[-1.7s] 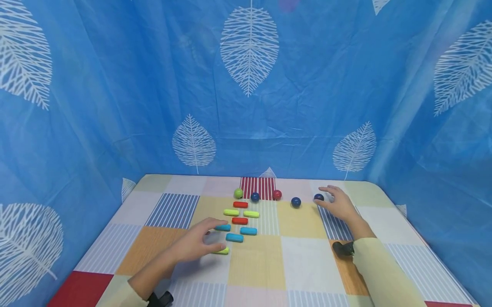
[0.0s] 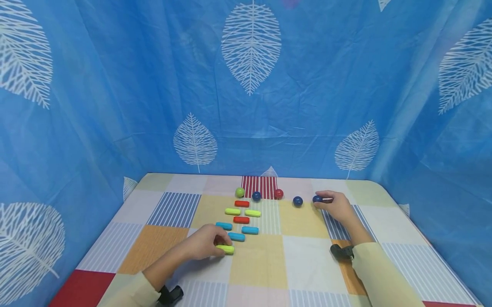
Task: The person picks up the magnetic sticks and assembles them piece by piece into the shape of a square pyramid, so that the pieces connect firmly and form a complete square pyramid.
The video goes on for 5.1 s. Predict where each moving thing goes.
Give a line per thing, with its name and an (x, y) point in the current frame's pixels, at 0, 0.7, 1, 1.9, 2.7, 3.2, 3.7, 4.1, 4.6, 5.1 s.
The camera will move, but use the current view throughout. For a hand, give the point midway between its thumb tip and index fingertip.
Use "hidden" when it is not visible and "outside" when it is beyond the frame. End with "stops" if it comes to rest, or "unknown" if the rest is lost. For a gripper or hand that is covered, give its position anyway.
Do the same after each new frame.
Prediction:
yellow-green magnetic stick: (225, 249) (257, 238) (272, 238) (288, 238) (295, 232) stops
dark blue magnetic ball: (317, 200) (312, 217) (309, 228) (302, 239) (309, 232) stops
red magnetic ball: (279, 194) (279, 194) (279, 194) (279, 194) (279, 194) (279, 193) (280, 196) (281, 199) (284, 205) (280, 219)
left hand: (230, 253) (262, 242) (277, 241) (293, 242) (285, 195) (286, 192) (286, 197) (285, 199) (288, 205) (286, 220)
right hand: (318, 199) (310, 218) (308, 230) (302, 241) (309, 234) stops

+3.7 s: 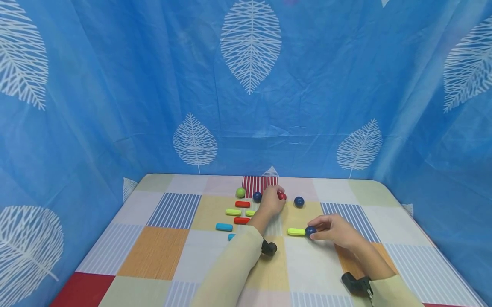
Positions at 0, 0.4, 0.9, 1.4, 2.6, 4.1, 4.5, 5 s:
yellow-green magnetic stick: (296, 232) (297, 232) (297, 231) (298, 232) (294, 240) (299, 241) stops
dark blue magnetic ball: (311, 232) (312, 232) (311, 232) (312, 233) (309, 240) (314, 252) (309, 255) (305, 256)
red magnetic ball: (281, 196) (282, 200) (285, 206) (282, 220) (279, 239) (287, 231) (291, 228) (295, 228)
light blue magnetic stick: (231, 237) (231, 237) (231, 237) (231, 237) (231, 237) (238, 239) (238, 240) (243, 239)
left hand: (287, 197) (287, 199) (290, 206) (287, 221) (282, 241) (242, 243) (242, 244) (248, 242)
right hand: (311, 233) (311, 234) (312, 234) (312, 235) (309, 241) (296, 238) stops

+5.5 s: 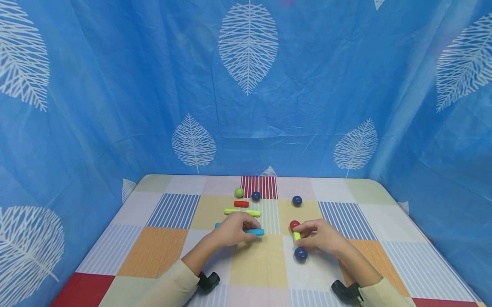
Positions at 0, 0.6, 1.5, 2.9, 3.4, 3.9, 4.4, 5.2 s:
light blue magnetic stick: (255, 232) (275, 225) (284, 226) stops
dark blue magnetic ball: (297, 200) (297, 200) (297, 200) (294, 202) (287, 204) (281, 211) (271, 217) (269, 223)
left hand: (261, 236) (280, 227) (290, 222) (300, 204) (292, 205) (287, 212) (277, 218) (274, 225)

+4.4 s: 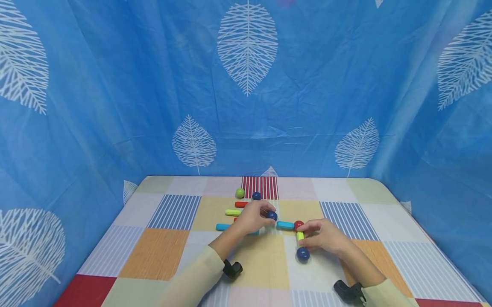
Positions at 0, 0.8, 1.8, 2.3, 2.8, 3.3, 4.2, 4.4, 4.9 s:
yellow-green magnetic stick: (301, 238) (300, 237) (302, 237) (302, 238) (300, 243) (295, 249) (286, 254) stops
dark blue magnetic ball: (303, 254) (303, 253) (303, 252) (303, 253) (298, 258) (282, 256) (270, 253) stops
red magnetic ball: (299, 226) (298, 225) (300, 224) (300, 225) (302, 229) (306, 242) (302, 253) stops
light blue magnetic stick: (285, 225) (285, 226) (286, 225) (287, 224) (288, 227) (293, 231) (296, 237) stops
dark blue magnetic ball: (272, 217) (270, 224) (273, 223) (272, 223) (274, 223) (283, 221) (291, 225) stops
left hand: (277, 219) (275, 225) (278, 224) (275, 223) (283, 251) (287, 261) (276, 257) stops
right hand: (299, 239) (298, 238) (300, 239) (305, 228) (302, 232) (304, 244) (299, 255) stops

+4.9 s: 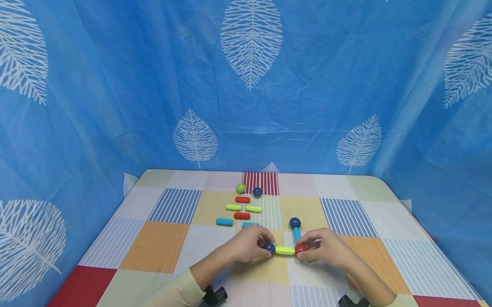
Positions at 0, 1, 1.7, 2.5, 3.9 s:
light blue magnetic stick: (251, 225) (251, 225) (252, 227) (257, 227) (278, 222)
left hand: (275, 252) (254, 225) (258, 230) (263, 231) (284, 224)
right hand: (299, 253) (298, 224) stops

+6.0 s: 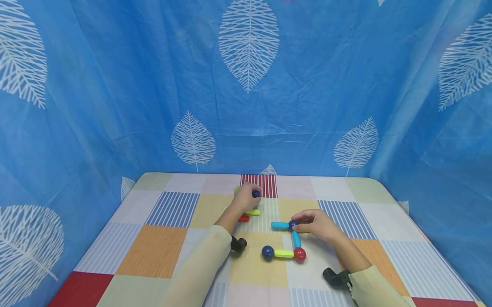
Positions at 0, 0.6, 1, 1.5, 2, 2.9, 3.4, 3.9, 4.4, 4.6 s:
dark blue magnetic ball: (256, 194) (259, 198) (264, 200) (266, 209) (266, 218) (266, 225) stops
left hand: (262, 195) (264, 197) (268, 201) (271, 209) (271, 219) (271, 226) (269, 224) (251, 219) (236, 223) (232, 225)

